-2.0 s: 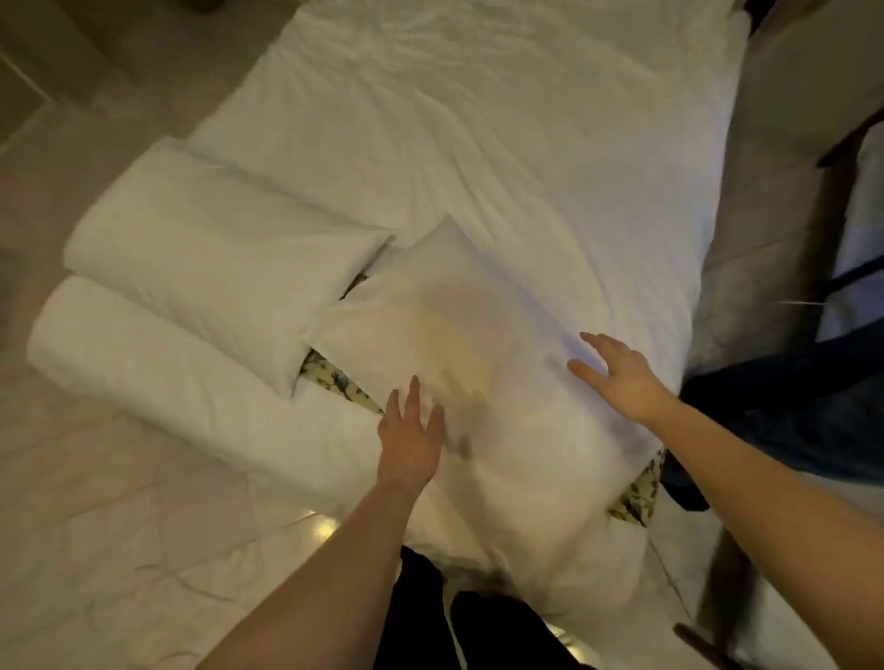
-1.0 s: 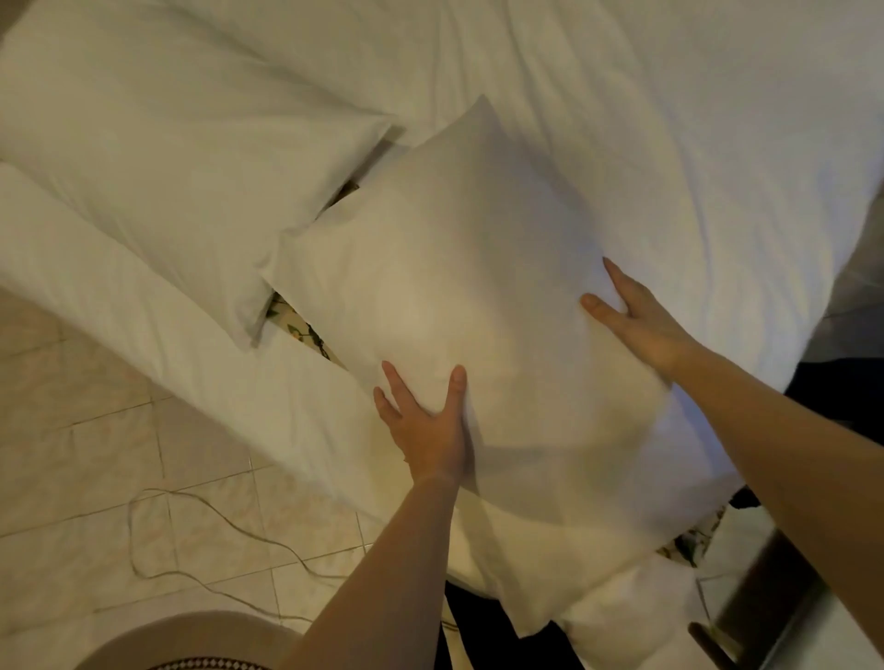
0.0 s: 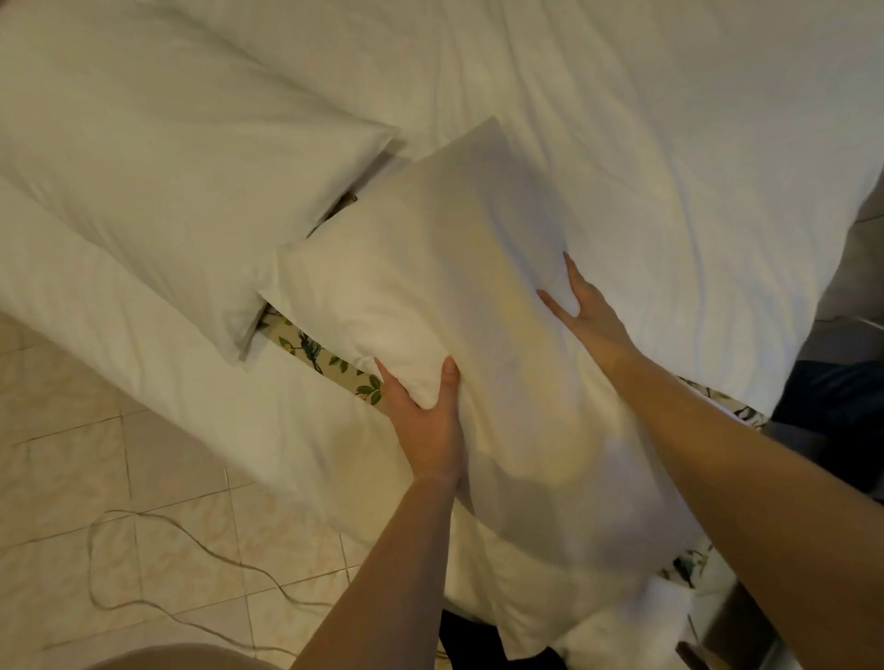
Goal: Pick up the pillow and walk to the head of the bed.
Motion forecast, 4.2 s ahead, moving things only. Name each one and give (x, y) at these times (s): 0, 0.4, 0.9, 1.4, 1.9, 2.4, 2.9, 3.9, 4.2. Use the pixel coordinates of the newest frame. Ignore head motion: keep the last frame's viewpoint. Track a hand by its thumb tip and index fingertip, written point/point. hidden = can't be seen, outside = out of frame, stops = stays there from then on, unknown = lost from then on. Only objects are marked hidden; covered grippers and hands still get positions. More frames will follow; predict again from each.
white pillow: (490, 380) (497, 402) (317, 524) outside outside outside outside outside outside
left hand: (449, 359)/(379, 355) (444, 379)/(363, 346) (8, 540)/outside unknown
right hand: (539, 281)/(564, 241) (549, 314)/(604, 252) (381, 446)/(564, 271) unknown

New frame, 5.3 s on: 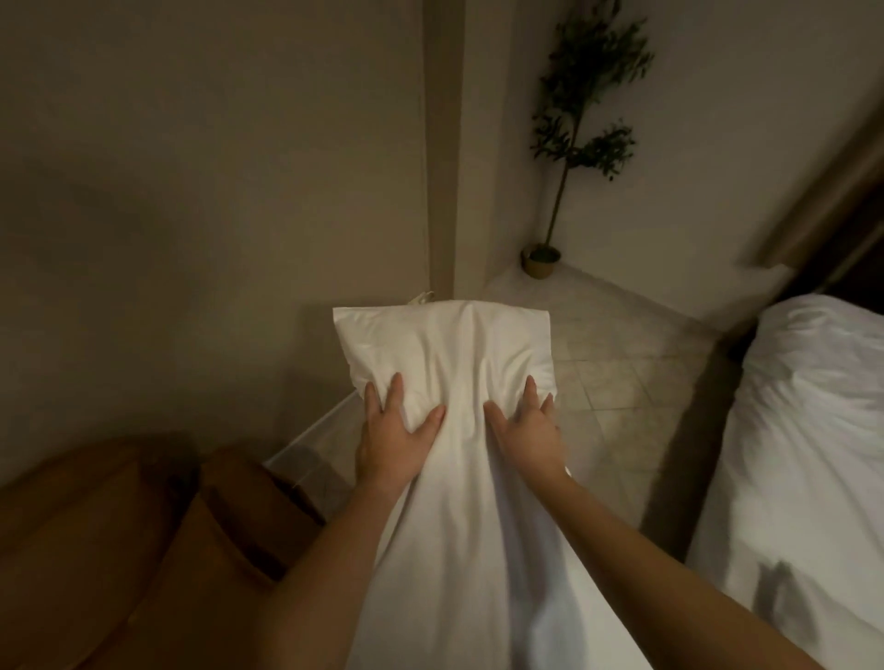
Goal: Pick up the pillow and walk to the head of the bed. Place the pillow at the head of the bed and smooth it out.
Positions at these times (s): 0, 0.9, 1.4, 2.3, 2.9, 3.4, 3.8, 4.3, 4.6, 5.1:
white pillow: (464, 483) (576, 319) (655, 267) (780, 232) outside outside outside outside outside outside
left hand: (440, 405)/(397, 374) (584, 267)/(561, 248) (671, 221)/(652, 208) (813, 197)/(806, 187) outside outside outside outside outside outside
right hand: (489, 402)/(532, 378) (618, 279)/(659, 283) (701, 238)/(742, 244) (840, 214)/(883, 230) outside outside outside outside outside outside

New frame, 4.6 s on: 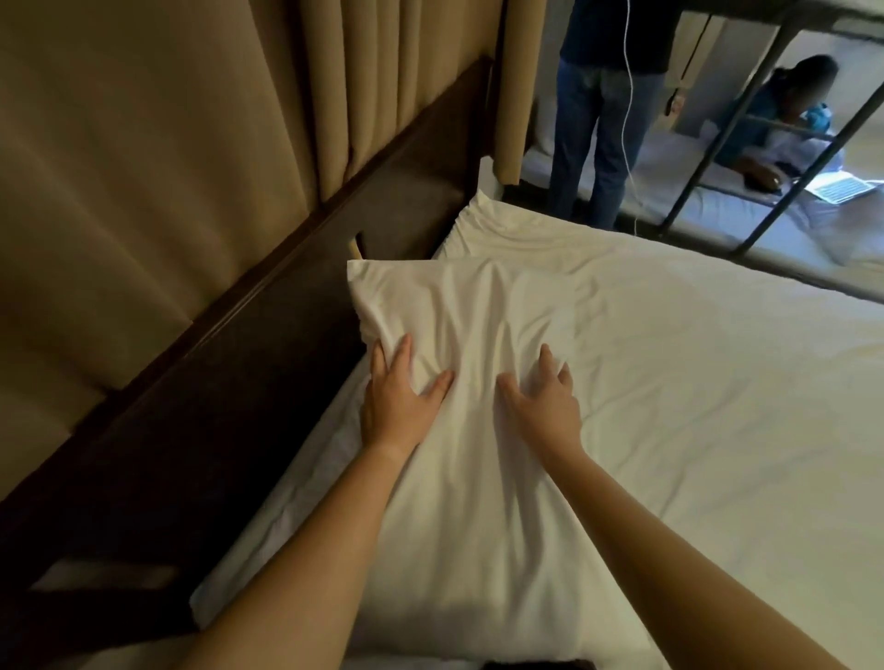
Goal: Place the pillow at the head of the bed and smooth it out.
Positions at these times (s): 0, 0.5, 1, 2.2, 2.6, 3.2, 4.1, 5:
white pillow: (477, 456) (598, 391) (565, 322) (510, 266) (581, 270) (640, 247) (516, 213) (494, 227)
left hand: (451, 371)/(407, 337) (578, 317)/(530, 288) (558, 250)/(523, 223) (510, 211)/(495, 191) (576, 213)/(548, 193) (626, 193)/(590, 177) (512, 180)/(497, 168) (495, 196)/(492, 180)
right hand: (506, 374)/(548, 345) (621, 323)/(656, 302) (600, 267)/(643, 255) (549, 229)/(589, 227) (615, 229)/(646, 224) (667, 201)/(693, 195) (542, 191)/(567, 192) (516, 199)/(537, 193)

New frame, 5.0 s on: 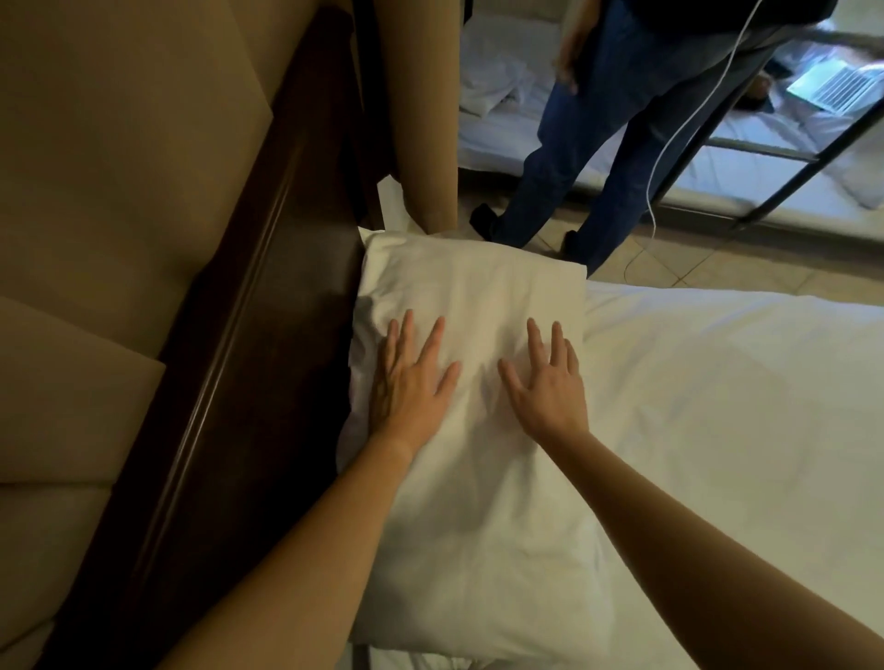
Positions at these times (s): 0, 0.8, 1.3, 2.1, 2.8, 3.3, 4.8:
left hand: (458, 363)/(439, 317) (420, 388)/(407, 350) (448, 427)/(434, 382) (435, 460)/(421, 418) (427, 522)/(413, 474) (421, 519)/(407, 474) outside/(783, 645)
right hand: (502, 356)/(536, 319) (509, 383)/(535, 351) (503, 441)/(528, 397) (519, 472)/(541, 431) (482, 534)/(517, 487) (517, 541)/(550, 494) outside

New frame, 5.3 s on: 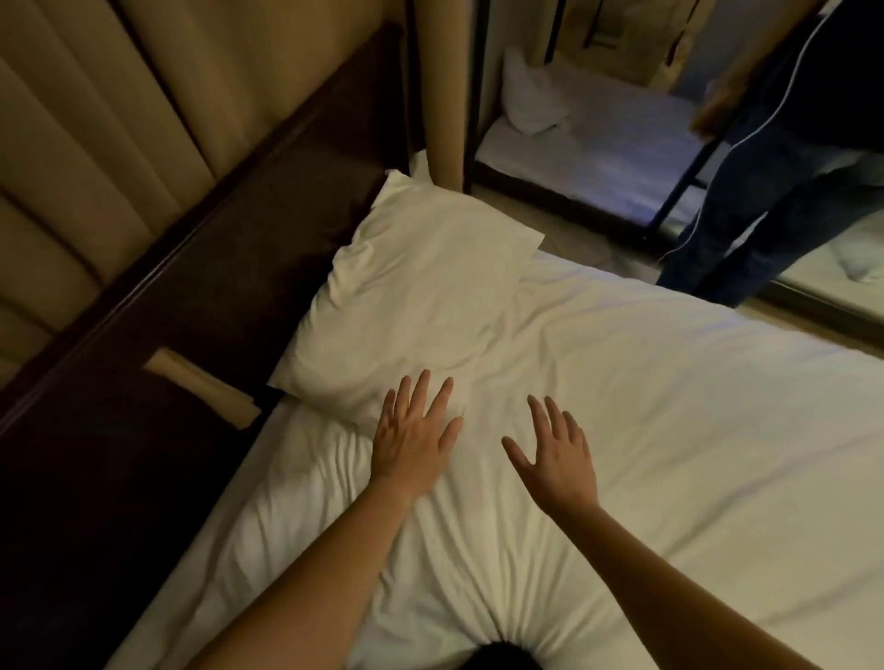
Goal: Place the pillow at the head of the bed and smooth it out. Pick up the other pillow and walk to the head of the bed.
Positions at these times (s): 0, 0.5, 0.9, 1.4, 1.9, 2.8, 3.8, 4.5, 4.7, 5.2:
left hand: (455, 415)/(445, 377) (350, 426)/(355, 383) (362, 433)/(378, 387) (435, 491)/(449, 440) (433, 647)/(426, 574) outside outside unknown
right hand: (505, 437)/(535, 399) (414, 452)/(463, 416) (394, 469)/(457, 442) (483, 564)/(546, 531) outside/(569, 623) outside outside unknown

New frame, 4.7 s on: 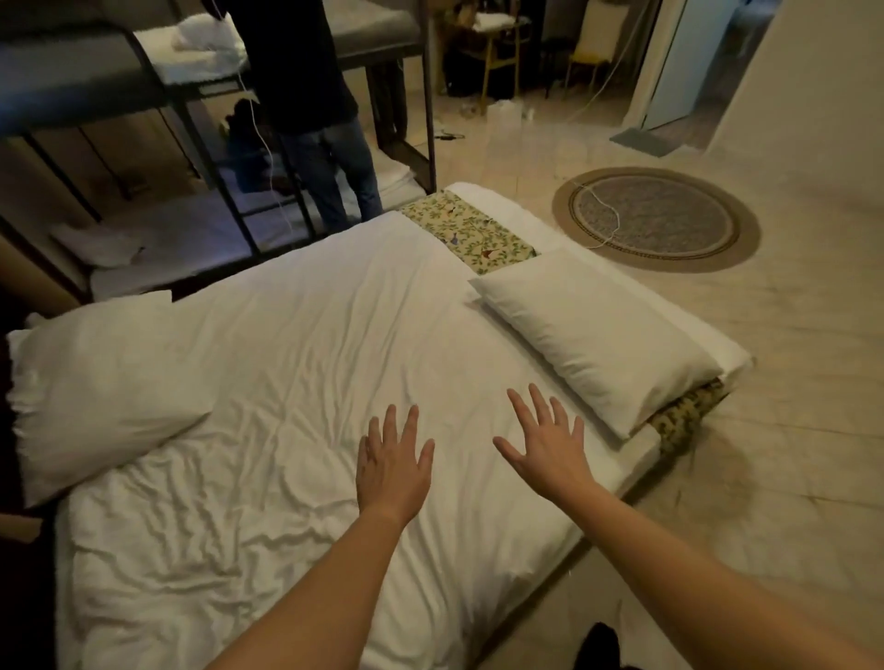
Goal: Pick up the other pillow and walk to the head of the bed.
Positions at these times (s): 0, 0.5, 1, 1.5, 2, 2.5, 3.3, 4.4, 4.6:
left hand: (429, 435)/(410, 400) (549, 399)/(525, 369) (627, 357)/(602, 330) (627, 303)/(607, 283) (609, 280)/(589, 264) (618, 266)/(592, 260) (576, 292)/(555, 287) (556, 295)/(531, 295) (562, 292)/(540, 289)
right hand: (495, 434)/(515, 388) (611, 401)/(621, 361) (685, 364)/(692, 329) (688, 307)/(698, 283) (667, 279)/(671, 258) (662, 262)/(653, 246) (629, 269)/(625, 257) (598, 275)/(598, 265) (597, 272)/(597, 264)

